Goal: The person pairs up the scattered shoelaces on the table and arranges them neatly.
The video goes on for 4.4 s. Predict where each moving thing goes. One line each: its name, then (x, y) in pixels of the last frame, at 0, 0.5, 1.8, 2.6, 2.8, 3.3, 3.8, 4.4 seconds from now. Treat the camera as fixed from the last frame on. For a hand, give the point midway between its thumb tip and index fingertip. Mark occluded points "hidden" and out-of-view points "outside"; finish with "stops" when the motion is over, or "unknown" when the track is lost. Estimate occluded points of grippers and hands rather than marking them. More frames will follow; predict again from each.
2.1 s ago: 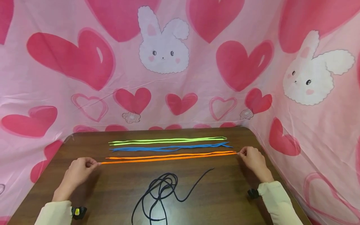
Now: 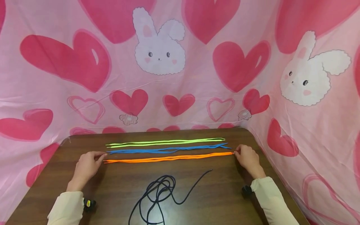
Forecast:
black shoelace: (165, 176) (165, 176) (166, 185) (164, 186) (165, 184) (165, 182) (166, 178) (164, 176)
left hand: (104, 158) (144, 168) (162, 190) (158, 190) (160, 188) (159, 184) (158, 179) (146, 177)
right hand: (236, 154) (195, 162) (168, 189) (167, 189) (167, 187) (168, 189) (171, 186) (181, 186)

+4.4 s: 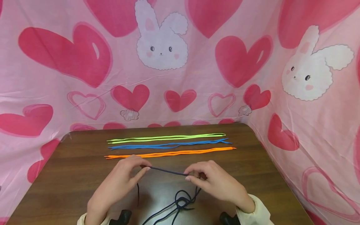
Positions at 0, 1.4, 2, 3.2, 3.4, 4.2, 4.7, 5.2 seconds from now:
black shoelace: (168, 171) (163, 165) (165, 162) (163, 159) (163, 158) (162, 159) (162, 163) (162, 164)
left hand: (150, 173) (104, 165) (95, 166) (77, 164) (76, 163) (64, 168) (62, 170) (63, 172)
right hand: (185, 181) (219, 172) (236, 165) (247, 154) (249, 153) (257, 153) stops

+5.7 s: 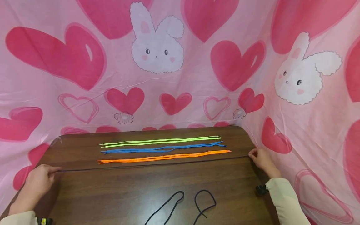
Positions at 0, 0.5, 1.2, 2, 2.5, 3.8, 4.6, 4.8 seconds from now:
black shoelace: (170, 199) (170, 199) (170, 199) (170, 199) (170, 199) (166, 204) (166, 209) (165, 202)
left hand: (53, 174) (54, 175) (54, 176) (53, 176) (63, 173) (157, 212) (155, 218) (156, 212)
right hand: (251, 157) (248, 156) (248, 155) (250, 156) (246, 151) (172, 205) (176, 211) (174, 206)

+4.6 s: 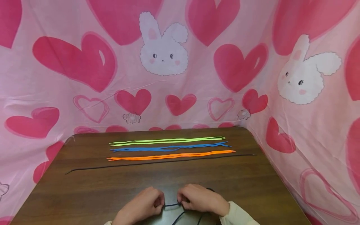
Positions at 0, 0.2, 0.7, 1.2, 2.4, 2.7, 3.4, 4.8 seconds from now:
black shoelace: (172, 205) (171, 199) (168, 187) (167, 173) (165, 158) (164, 158) (162, 155) (160, 159)
left hand: (161, 212) (162, 206) (151, 190) (130, 178) (94, 163) (90, 160) (79, 156) (59, 164)
right hand: (181, 206) (179, 202) (185, 192) (200, 177) (227, 162) (232, 160) (240, 155) (253, 158)

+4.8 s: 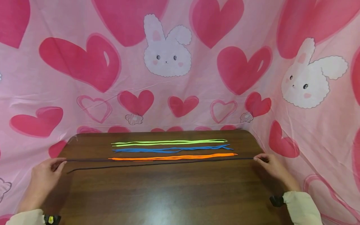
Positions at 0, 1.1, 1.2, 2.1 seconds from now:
black shoelace: (161, 161) (165, 169) stops
left hand: (61, 164) (63, 174) (63, 174) (67, 176)
right hand: (256, 161) (262, 166) stops

